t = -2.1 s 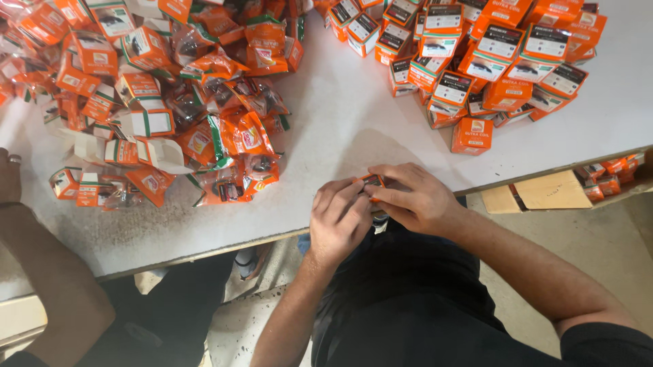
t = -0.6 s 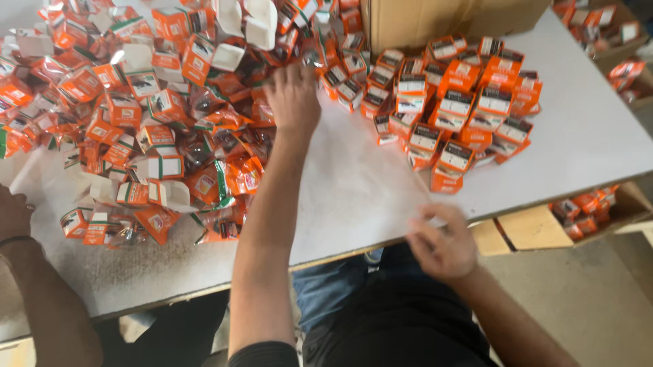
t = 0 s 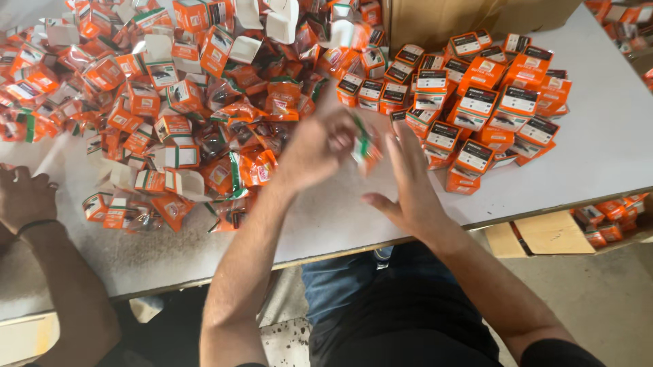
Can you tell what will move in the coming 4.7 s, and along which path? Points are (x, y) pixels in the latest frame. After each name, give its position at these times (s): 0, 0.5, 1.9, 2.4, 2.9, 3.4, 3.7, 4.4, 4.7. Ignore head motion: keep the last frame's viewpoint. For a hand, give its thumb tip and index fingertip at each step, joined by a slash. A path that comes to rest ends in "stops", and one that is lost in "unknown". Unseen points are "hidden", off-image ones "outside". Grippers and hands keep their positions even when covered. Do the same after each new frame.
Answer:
orange and clear plastic packet: (365, 146) (403, 200) (403, 203) (400, 208) (418, 202) (375, 216) (375, 219) (376, 218) (376, 211)
left hand: (350, 145)/(355, 134) (314, 101)/(314, 90) (370, 234)/(362, 220) (353, 235)/(353, 222) (380, 231)/(367, 193) (378, 235)/(364, 202) (375, 234)/(367, 204) (381, 228)/(370, 210) (380, 230)/(371, 215)
right hand: (370, 195)/(388, 149) (387, 190)/(393, 196) (385, 206)/(388, 190) (389, 209)/(390, 200) (412, 220)/(419, 178) (379, 220)/(371, 202) (384, 236)/(375, 206) (383, 216)/(371, 201) (395, 217)/(385, 205)

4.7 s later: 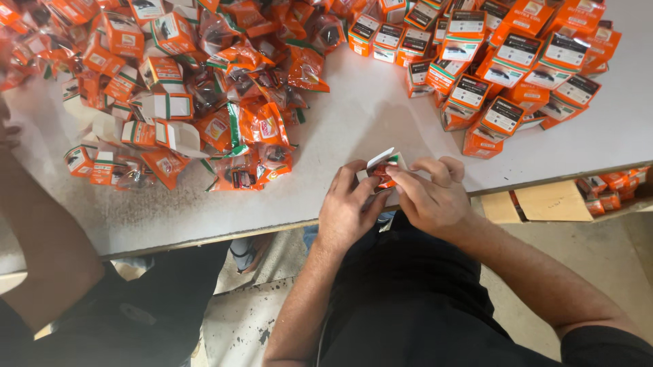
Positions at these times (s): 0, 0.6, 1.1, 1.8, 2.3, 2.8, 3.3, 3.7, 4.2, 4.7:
small orange product box: (384, 170) (383, 164) (380, 172) (378, 178) (553, 157) (539, 134) stops
small orange product box: (178, 137) (178, 137) (178, 137) (178, 137) (178, 137) (178, 137) (175, 155) (296, 167) (382, 175) (377, 173)
orange and clear plastic packet: (242, 55) (242, 55) (242, 55) (242, 55) (245, 56) (405, 176) (402, 192) (399, 202) (391, 187) (382, 170)
left hand: (385, 195)/(377, 178) (381, 193)/(379, 175) (383, 197)/(381, 181) (379, 199)/(376, 189) (250, 89)/(245, 65) (380, 179)/(380, 171) (169, 145)/(172, 129) (299, 166)/(295, 161) (382, 197)/(363, 185) (380, 196)/(369, 156)
right hand: (403, 182)/(393, 168) (393, 168)/(406, 143) (389, 186)/(383, 173) (385, 201)/(382, 181) (535, 174)/(552, 161) (396, 198)/(416, 163) (409, 173)/(409, 179) (376, 206)/(384, 174) (394, 169)/(402, 160) (382, 195)/(391, 171)

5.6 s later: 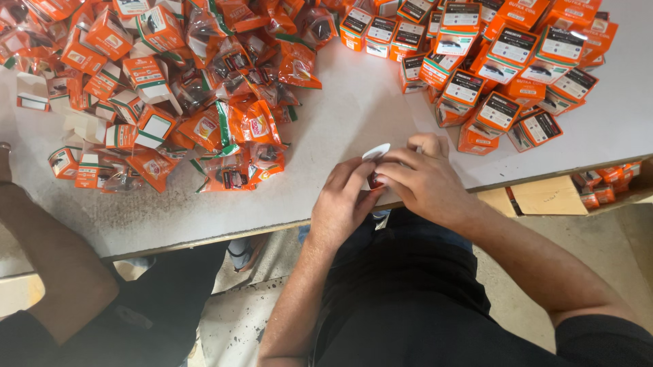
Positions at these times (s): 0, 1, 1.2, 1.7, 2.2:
small orange product box: (375, 169) (377, 167) (379, 170) (378, 174) (401, 180)
left hand: (381, 191)/(371, 165) (375, 195)/(377, 179) (380, 192)/(377, 180) (377, 193)/(365, 177) (371, 198)/(371, 184)
right hand: (384, 183)/(378, 171) (382, 191)/(384, 166) (384, 183)/(389, 161) (384, 185)/(380, 172) (408, 201)/(410, 191)

